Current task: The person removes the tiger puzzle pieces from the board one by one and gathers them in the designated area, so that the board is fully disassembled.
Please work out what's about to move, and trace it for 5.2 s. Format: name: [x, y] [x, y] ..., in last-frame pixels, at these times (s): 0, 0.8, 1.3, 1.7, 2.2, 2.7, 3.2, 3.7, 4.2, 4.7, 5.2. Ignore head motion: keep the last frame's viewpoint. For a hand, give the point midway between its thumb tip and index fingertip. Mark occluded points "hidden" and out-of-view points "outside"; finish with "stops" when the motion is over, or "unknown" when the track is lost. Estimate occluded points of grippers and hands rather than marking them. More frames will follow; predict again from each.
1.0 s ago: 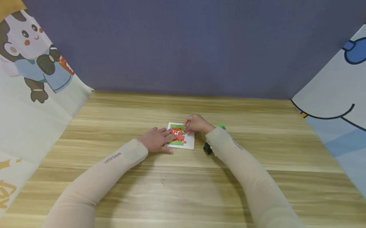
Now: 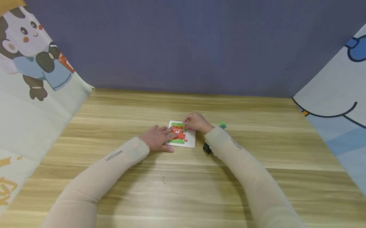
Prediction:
green and orange puzzle piece: [182, 125] [183, 118] [199, 116] [206, 116] [216, 117] [227, 117] [232, 116] [234, 116] [233, 117] [233, 119] [232, 121]
left hand: [176, 143] [176, 139] [177, 139] [178, 138] [177, 133] [175, 129] unknown
right hand: [185, 127] [187, 118] [203, 114] [210, 114] [221, 115] [231, 114] [237, 113] [238, 113] [238, 114] [238, 117] [238, 118]

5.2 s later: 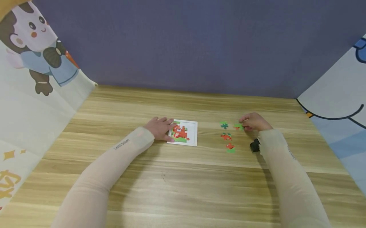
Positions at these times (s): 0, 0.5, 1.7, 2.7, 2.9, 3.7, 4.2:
right hand: [244, 123] [238, 121] [204, 126] [188, 125] stops

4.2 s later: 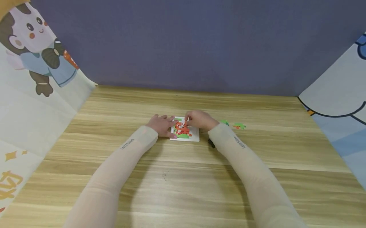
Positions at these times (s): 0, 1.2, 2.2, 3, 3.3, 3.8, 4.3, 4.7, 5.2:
orange tiger face puzzle piece: [185, 126] [200, 124] [225, 124] [241, 128] [243, 129] stops
right hand: [187, 123] [202, 119] [226, 118] [243, 122] [246, 123] [249, 124] [249, 124] [247, 126] [245, 127]

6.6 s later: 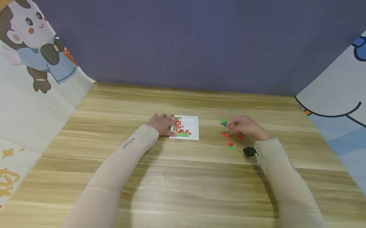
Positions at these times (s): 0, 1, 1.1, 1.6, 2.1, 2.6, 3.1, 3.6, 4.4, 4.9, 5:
orange puzzle piece with green edge: [185, 134] [185, 134] [185, 134] [185, 134] [184, 134] [184, 134] [186, 132] [192, 132] [205, 132] [218, 130] [221, 131]
right hand: [229, 130] [204, 133] [202, 133] [194, 132] [190, 134] [190, 134] [191, 132] [195, 131] [207, 131] [221, 129] [224, 129]

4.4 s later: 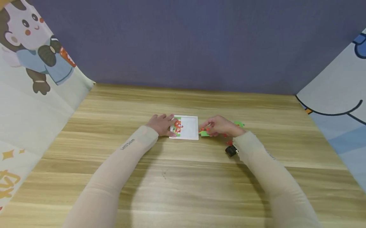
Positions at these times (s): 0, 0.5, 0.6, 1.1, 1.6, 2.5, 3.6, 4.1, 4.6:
orange puzzle piece with green edge: [205, 132] [218, 130] [221, 130] [235, 131] [244, 137] [246, 142] stops
left hand: [178, 127] [180, 125] [180, 126] [180, 129] [180, 135] [180, 139] [177, 139] unknown
right hand: [206, 131] [221, 128] [224, 129] [238, 130] [246, 135] [249, 140] [248, 142] [248, 140] [236, 131]

